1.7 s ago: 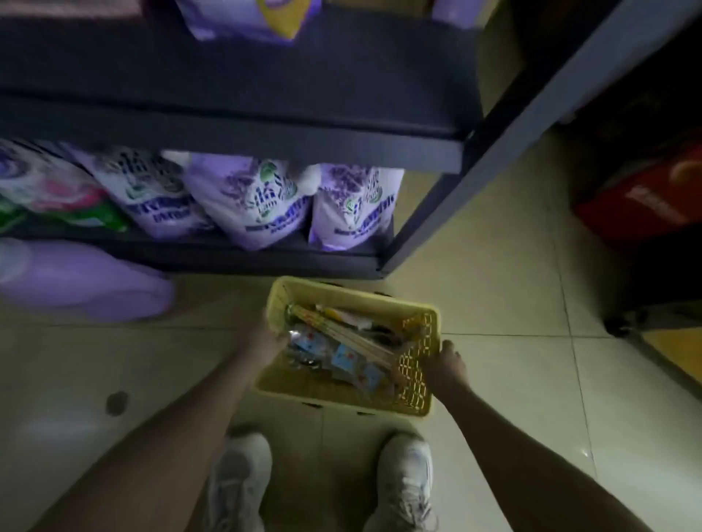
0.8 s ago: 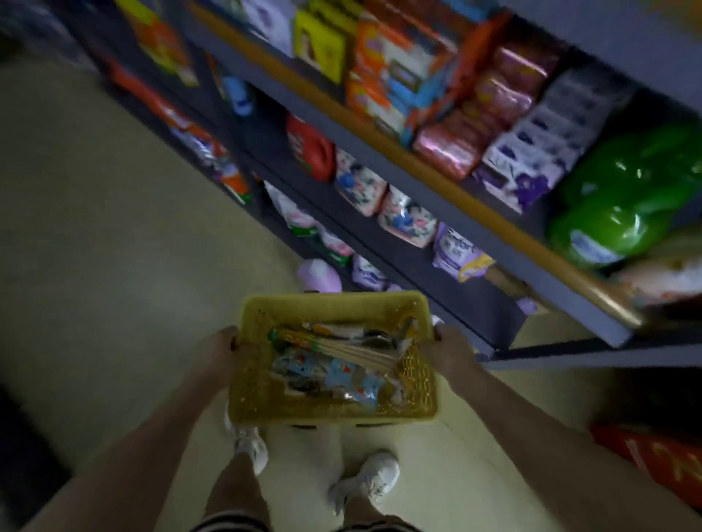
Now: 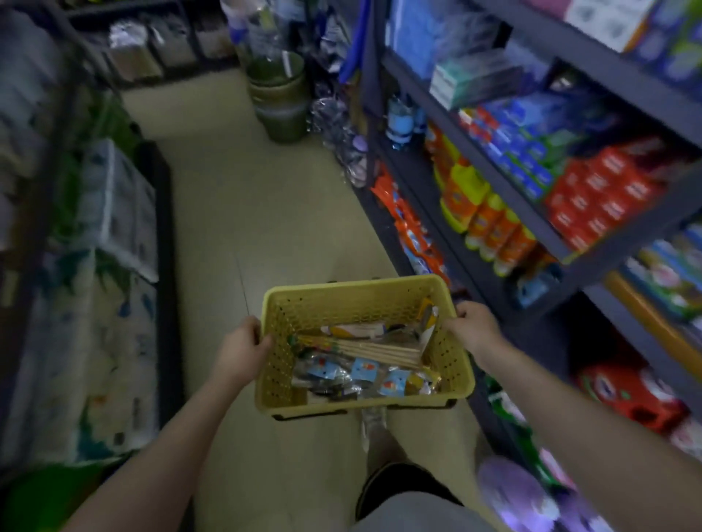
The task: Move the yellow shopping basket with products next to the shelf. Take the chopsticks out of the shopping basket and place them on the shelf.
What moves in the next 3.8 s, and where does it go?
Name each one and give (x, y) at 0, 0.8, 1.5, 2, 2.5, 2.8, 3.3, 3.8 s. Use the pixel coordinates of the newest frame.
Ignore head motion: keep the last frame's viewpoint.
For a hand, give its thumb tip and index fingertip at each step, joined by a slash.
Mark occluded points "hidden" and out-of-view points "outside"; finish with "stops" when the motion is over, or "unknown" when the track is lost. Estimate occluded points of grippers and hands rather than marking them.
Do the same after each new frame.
yellow shopping basket: (364, 347) (260, 96) (231, 9) (246, 7) (271, 43) (273, 60) stops
bunch of packaged chopsticks: (360, 350) (360, 350) (360, 350) (360, 350) (360, 350) (360, 350) (360, 350) (282, 71)
left hand: (270, 332)/(264, 334) (204, 87)/(202, 90) outside/(189, 3) outside (259, 26)/(258, 18) (263, 41)/(266, 45) (268, 44)/(273, 47) (272, 69)/(281, 73)
right hand: (441, 322)/(460, 325) (298, 75)/(300, 74) outside (271, 7)/(269, 3) (281, 53)/(279, 48) (276, 66)/(275, 63) (275, 78)/(284, 80) (277, 77)/(280, 80)

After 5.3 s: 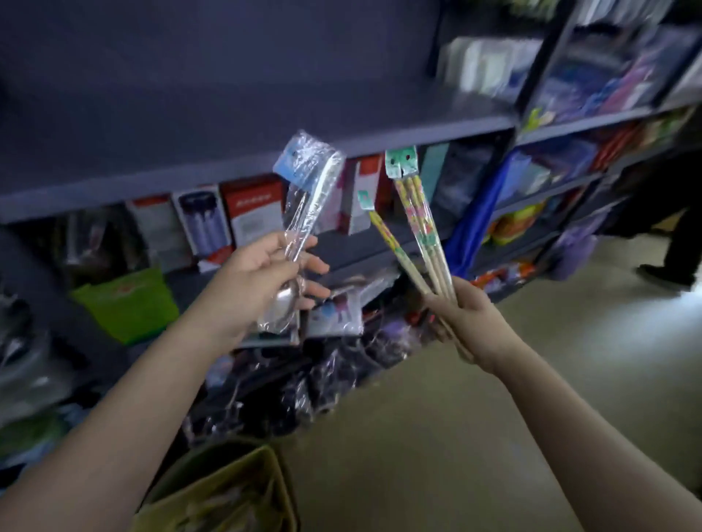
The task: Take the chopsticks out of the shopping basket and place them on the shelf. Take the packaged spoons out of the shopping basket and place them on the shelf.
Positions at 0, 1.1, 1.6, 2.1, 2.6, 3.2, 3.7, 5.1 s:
bunch of packaged chopsticks: (426, 247) (414, 85) (406, 83) stops
spoon pack with blue label: (298, 230) (330, 87) (228, 111) (229, 123) stops
left hand: (303, 262)/(320, 247) (325, 99)/(328, 90) (229, 120)/(206, 108) (168, 436)/(164, 434) outside outside (231, 515)/outside (174, 315)/(195, 314)
right hand: (425, 299)/(429, 302) (398, 83)/(396, 73) (313, 106)/(307, 119) (211, 347)/(223, 352) (227, 531)/(223, 514) (234, 524)/(243, 501) (245, 493)/(248, 487) (189, 324)/(184, 334)

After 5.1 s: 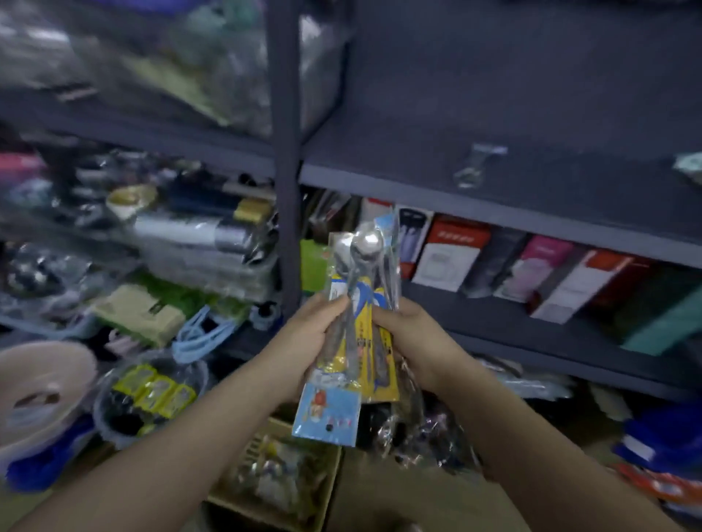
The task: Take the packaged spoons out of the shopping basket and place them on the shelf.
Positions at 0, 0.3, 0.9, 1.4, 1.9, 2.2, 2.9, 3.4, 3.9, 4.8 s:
spoon pack with blue label: (389, 296) (607, 176) (593, 152) outside stops
spoon pack with blue label: (338, 351) (443, 256) (479, 149) (495, 145) (556, 158) (568, 170) stops
bunch of yellow-card spoon packs: (367, 329) (452, 245) (453, 159) (465, 155) (492, 152) (443, 150) (466, 150) hidden hidden hidden
left hand: (349, 296)/(361, 304) (448, 215)/(448, 229) (467, 132)/(464, 143) (465, 139)/(478, 137) (505, 138)/(509, 121) (463, 136)/(447, 119) (471, 128)/(450, 125) (285, 373)/(286, 364) (249, 471)/(250, 461) (271, 482)/(271, 467)
right hand: (354, 309)/(346, 314) (513, 207)/(511, 213) (550, 163)/(519, 158) (513, 141)/(508, 161) (518, 134)/(522, 137) (540, 150)/(541, 144) (517, 145)/(499, 148) (307, 353)/(314, 362) (289, 474)/(295, 461) (289, 469)/(297, 454)

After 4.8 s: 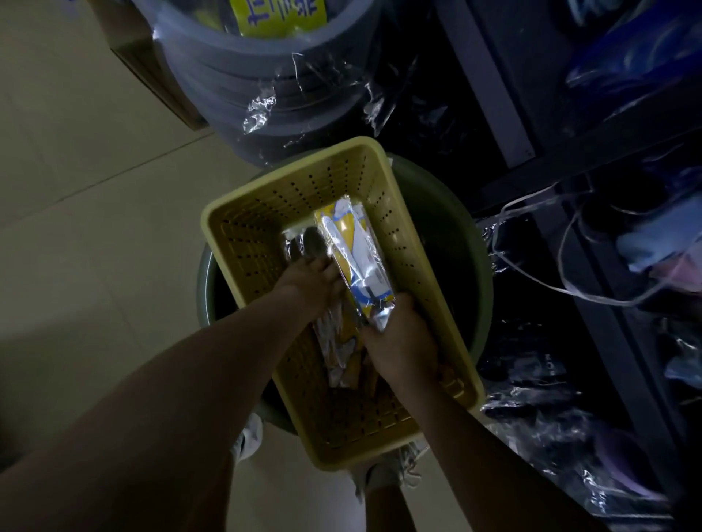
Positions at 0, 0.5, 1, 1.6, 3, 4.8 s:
stack of yellow-card spoon packs: (356, 261) (366, 273) (380, 290) hidden hidden hidden

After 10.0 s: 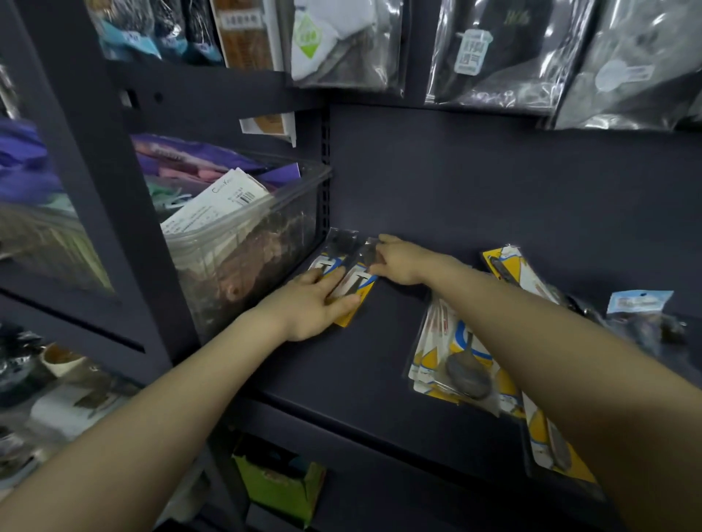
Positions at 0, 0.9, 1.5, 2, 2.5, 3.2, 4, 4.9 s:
yellow-card spoon pack: hidden (440, 310) (433, 326) (452, 251) (338, 296) (297, 298) (281, 303) (273, 303)
yellow-card spoon pack: hidden hidden hidden hidden (387, 312) (355, 306) (319, 307) (331, 301)
left hand: (357, 299)/(343, 266) (359, 304)/(349, 274) (426, 326)/(425, 308) (448, 291)/(430, 294) (332, 308)/(316, 320) (307, 334)/(312, 310) (323, 331)/(313, 295) (345, 332)/(336, 283)
right hand: (366, 267)/(374, 247) (450, 278)/(455, 273) (438, 291)/(449, 291) (478, 192)/(480, 196) (428, 311)/(412, 299) (400, 252)/(389, 248) (340, 281)/(351, 257) (402, 265)/(400, 240)

